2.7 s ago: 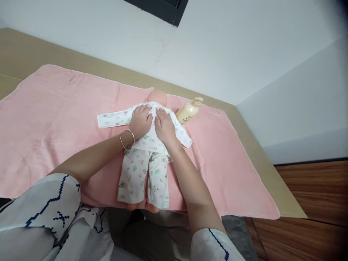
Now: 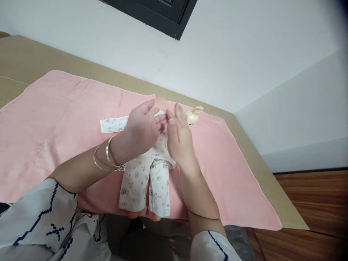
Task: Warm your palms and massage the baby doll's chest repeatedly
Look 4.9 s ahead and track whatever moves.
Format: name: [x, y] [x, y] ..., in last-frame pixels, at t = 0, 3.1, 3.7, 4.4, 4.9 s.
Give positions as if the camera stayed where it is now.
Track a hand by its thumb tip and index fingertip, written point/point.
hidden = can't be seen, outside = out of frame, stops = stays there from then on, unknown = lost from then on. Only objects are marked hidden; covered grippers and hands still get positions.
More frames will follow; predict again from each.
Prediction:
left hand: [148, 98]/[165, 102] [180, 124]/[177, 101] [151, 114]/[156, 116] [154, 116]/[157, 118] [151, 118]/[155, 114]
right hand: [168, 121]/[164, 108] [170, 154]/[168, 123] [154, 123]/[150, 118] [154, 125]/[153, 117] [155, 125]/[155, 116]

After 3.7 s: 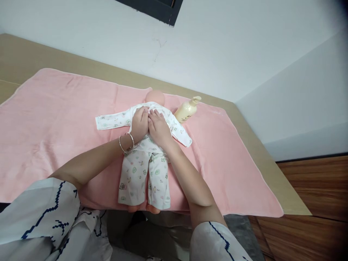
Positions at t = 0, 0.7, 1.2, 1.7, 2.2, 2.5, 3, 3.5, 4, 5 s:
left hand: [146, 108]/[151, 110] [149, 110]/[153, 111] [146, 112]/[150, 108] [147, 113]/[150, 109] [149, 117]/[147, 108] [153, 120]/[154, 113] [153, 118]/[150, 116] [151, 117]/[149, 108] [151, 116]/[149, 109] [152, 119]/[152, 115]
right hand: [149, 117]/[145, 112] [150, 119]/[149, 111] [151, 119]/[151, 110] [151, 120]/[150, 111] [158, 115]/[157, 117] [158, 116]/[159, 108] [157, 115]/[157, 109] [156, 120]/[153, 113] [157, 119]/[155, 112] [157, 116]/[159, 109]

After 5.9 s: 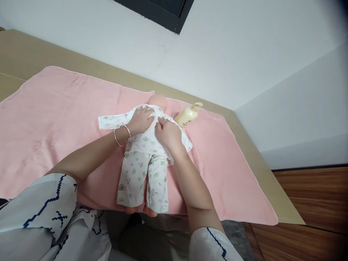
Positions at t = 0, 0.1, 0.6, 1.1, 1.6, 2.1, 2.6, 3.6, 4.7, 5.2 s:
right hand: [159, 123]/[155, 121] [159, 121]/[157, 117] [156, 125]/[156, 115] [157, 120]/[157, 111] [159, 117]/[158, 110] [162, 119]/[160, 112] [164, 117]/[163, 111] [159, 120]/[156, 115] [160, 117]/[160, 106] [154, 121]/[152, 112]

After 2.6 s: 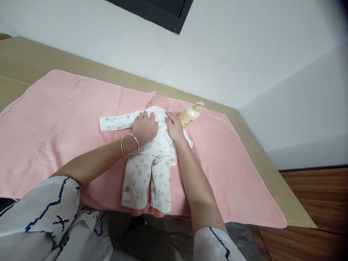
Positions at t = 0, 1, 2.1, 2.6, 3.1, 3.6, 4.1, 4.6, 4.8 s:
left hand: [156, 122]/[151, 112] [150, 118]/[152, 111] [150, 113]/[154, 111] [151, 114]/[155, 111] stops
right hand: [166, 118]/[164, 112] [160, 120]/[158, 116] [161, 117]/[161, 107] [155, 121]/[153, 112] stops

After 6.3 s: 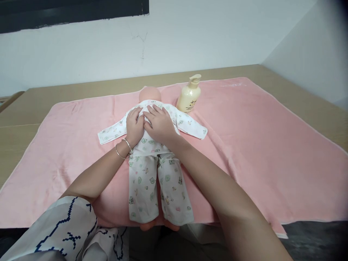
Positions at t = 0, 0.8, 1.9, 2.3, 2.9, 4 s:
left hand: [141, 116]/[145, 109] [141, 116]/[145, 109] [141, 117]/[145, 110] [142, 116]/[141, 105] [163, 76]/[179, 78] [134, 102]/[140, 101]
right hand: [146, 121]/[143, 113] [146, 122]/[142, 113] [144, 119]/[141, 117] [145, 117]/[141, 109] [195, 88]/[184, 78] [174, 98]/[177, 88]

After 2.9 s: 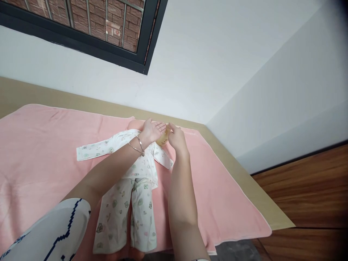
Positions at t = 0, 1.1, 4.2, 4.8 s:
left hand: [152, 118]/[162, 122] [133, 132]/[137, 132] [158, 169]/[156, 146] [121, 134]/[128, 133]
right hand: [171, 132]/[166, 124] [157, 135]/[160, 128] [154, 152]/[155, 128] [131, 146]/[126, 138]

